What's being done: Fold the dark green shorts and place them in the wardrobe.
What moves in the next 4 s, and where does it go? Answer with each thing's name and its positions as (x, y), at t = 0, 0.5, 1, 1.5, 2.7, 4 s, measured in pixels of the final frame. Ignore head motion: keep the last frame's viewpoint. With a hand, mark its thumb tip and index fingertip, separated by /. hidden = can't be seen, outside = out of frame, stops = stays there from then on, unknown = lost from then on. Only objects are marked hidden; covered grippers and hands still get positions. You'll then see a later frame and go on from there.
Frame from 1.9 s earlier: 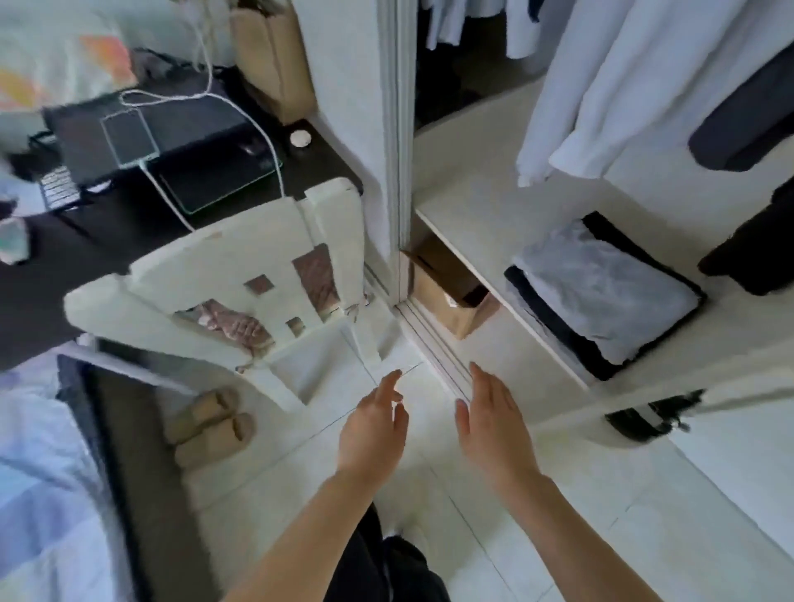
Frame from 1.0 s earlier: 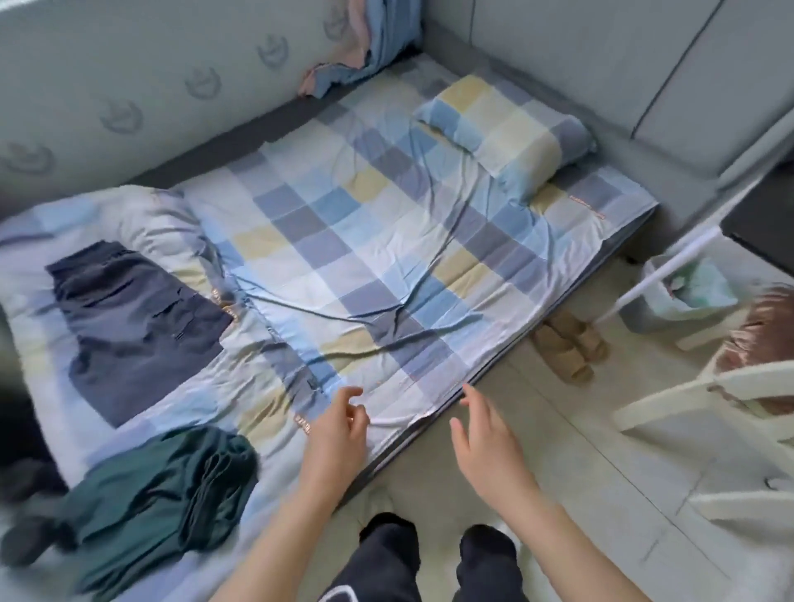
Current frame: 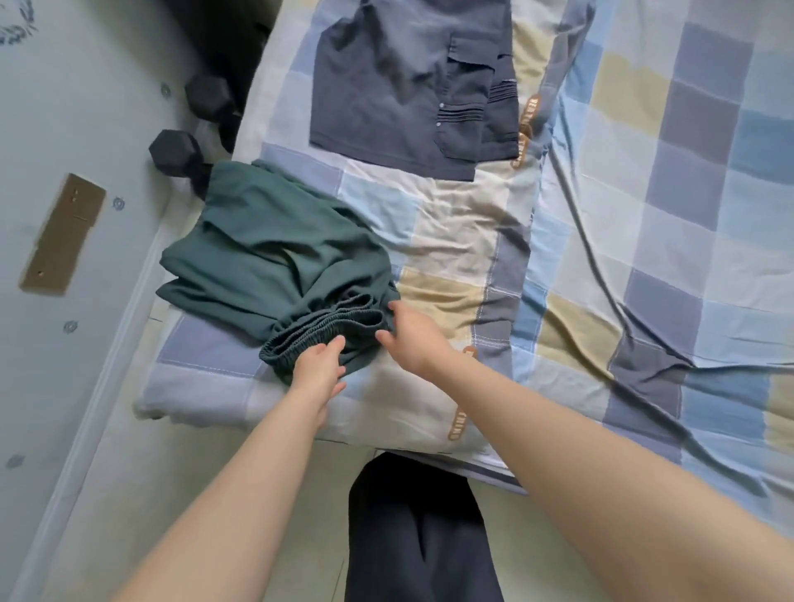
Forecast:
dark green shorts: (283, 263) (282, 267) (277, 275) (308, 301) hidden outside
left hand: (340, 339)/(333, 346) (353, 338)/(327, 342) (350, 390)/(354, 367) (302, 413)/(340, 394) unknown
right hand: (378, 331)/(392, 307) (386, 378)/(351, 355) (363, 316)/(344, 296) (480, 324)/(463, 342) unknown

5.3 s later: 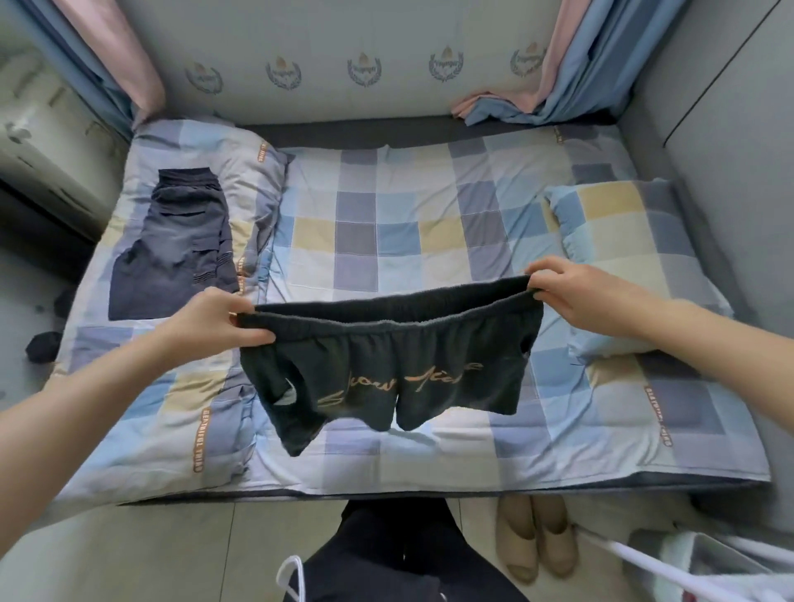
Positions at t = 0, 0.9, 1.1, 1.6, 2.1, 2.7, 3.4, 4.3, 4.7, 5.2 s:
dark green shorts: (395, 366) (373, 397) (370, 394) (377, 396) (377, 369) (381, 363) (369, 356) (338, 363) (325, 366) (327, 366)
left hand: (267, 338)/(247, 337) (209, 413)/(235, 369) (208, 366)/(248, 332) (309, 353)/(316, 335) (307, 297)/(319, 276) (382, 394)/(397, 374) (426, 381)/(429, 379) (331, 396)/(328, 404) (276, 418)/(273, 420) (271, 420)/(269, 421)
right hand: (537, 293)/(533, 292) (497, 364)/(484, 367) (503, 339)/(501, 356) (443, 321)/(443, 327) (436, 286)/(439, 295) (464, 353)/(474, 357) (442, 384)/(435, 381) (367, 281)/(370, 285) (323, 281)/(327, 286) (308, 295)/(312, 290)

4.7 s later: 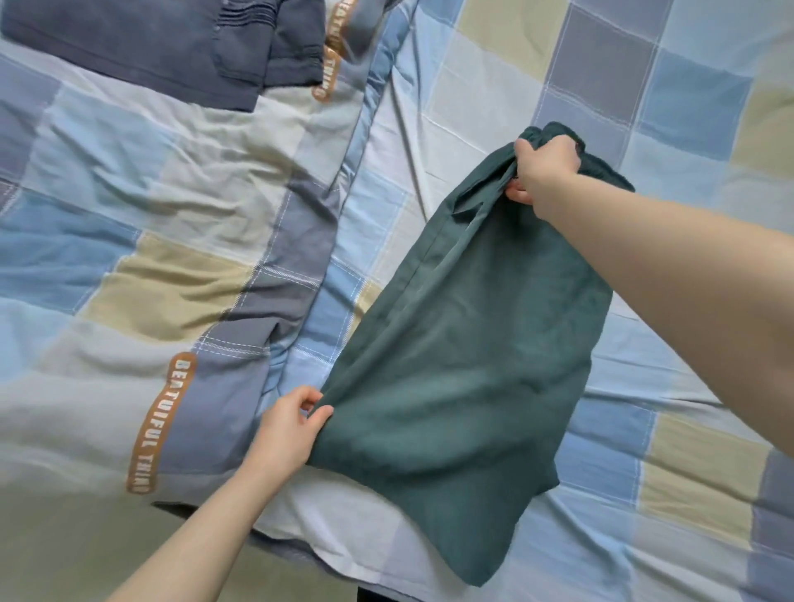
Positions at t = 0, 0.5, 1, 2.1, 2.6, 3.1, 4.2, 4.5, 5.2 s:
dark green shorts: (465, 348) (464, 343) (479, 330) (485, 344) (490, 345) (494, 343) (486, 337) (471, 329) (475, 329)
left hand: (329, 409)/(323, 414) (316, 400)/(311, 406) (395, 453)/(403, 398) (431, 459)/(463, 401) (435, 461)/(466, 402) (558, 548)/(551, 485) (473, 536)/(476, 529) (450, 538)/(441, 541) (354, 376)/(396, 391)
right hand: (521, 142)/(529, 159) (474, 164)/(480, 154) (570, 410)/(571, 412) (569, 471)/(560, 465) (578, 484)/(605, 489) (563, 452)/(574, 449) (545, 433)/(567, 457) (508, 439)/(479, 407) (507, 447)/(478, 416)

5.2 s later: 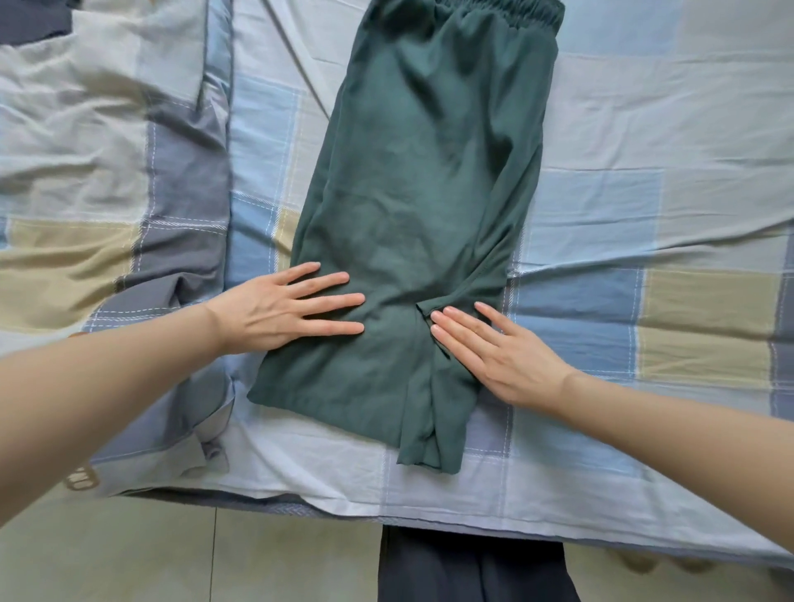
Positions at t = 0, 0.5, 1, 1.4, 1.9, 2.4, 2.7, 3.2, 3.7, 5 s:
dark green shorts: (416, 230) (445, 249) (440, 249) (439, 246) (436, 240) (478, 354) (452, 297) (473, 297) (470, 313) hidden
left hand: (293, 316)/(349, 322) (350, 319)/(370, 340) (340, 382)/(356, 386) (303, 325)/(388, 317) (328, 315)/(376, 297) (384, 410)/(402, 380) (361, 330)/(354, 320) (360, 300)/(339, 295) (376, 294)/(363, 293) unknown
right hand: (478, 347)/(445, 325) (534, 328)/(510, 336) (540, 310)/(521, 316) (582, 301)/(498, 310) (537, 283)/(480, 290) (575, 367)/(550, 348) (545, 296)/(533, 293) (540, 296)/(579, 240) (539, 260)/(565, 219) unknown

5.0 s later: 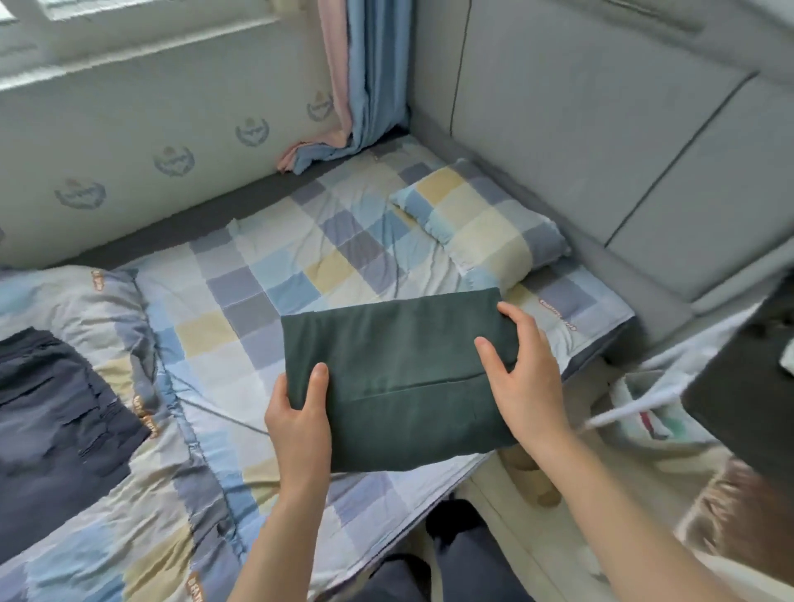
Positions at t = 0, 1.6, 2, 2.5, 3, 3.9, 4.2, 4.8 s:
left hand: (316, 364)/(319, 362) outside unknown

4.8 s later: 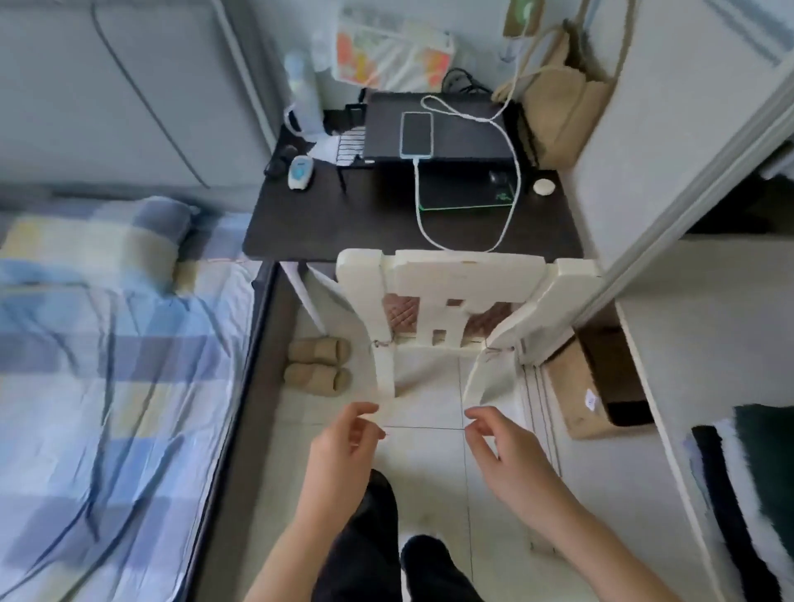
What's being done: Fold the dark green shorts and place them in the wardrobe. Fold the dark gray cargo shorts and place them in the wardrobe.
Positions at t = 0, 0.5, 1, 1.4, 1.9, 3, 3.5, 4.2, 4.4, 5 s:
left hand: (367, 429)/(382, 411) outside outside outside outside outside outside outside outside outside
right hand: (467, 428)/(459, 410) outside outside outside outside outside outside outside outside outside

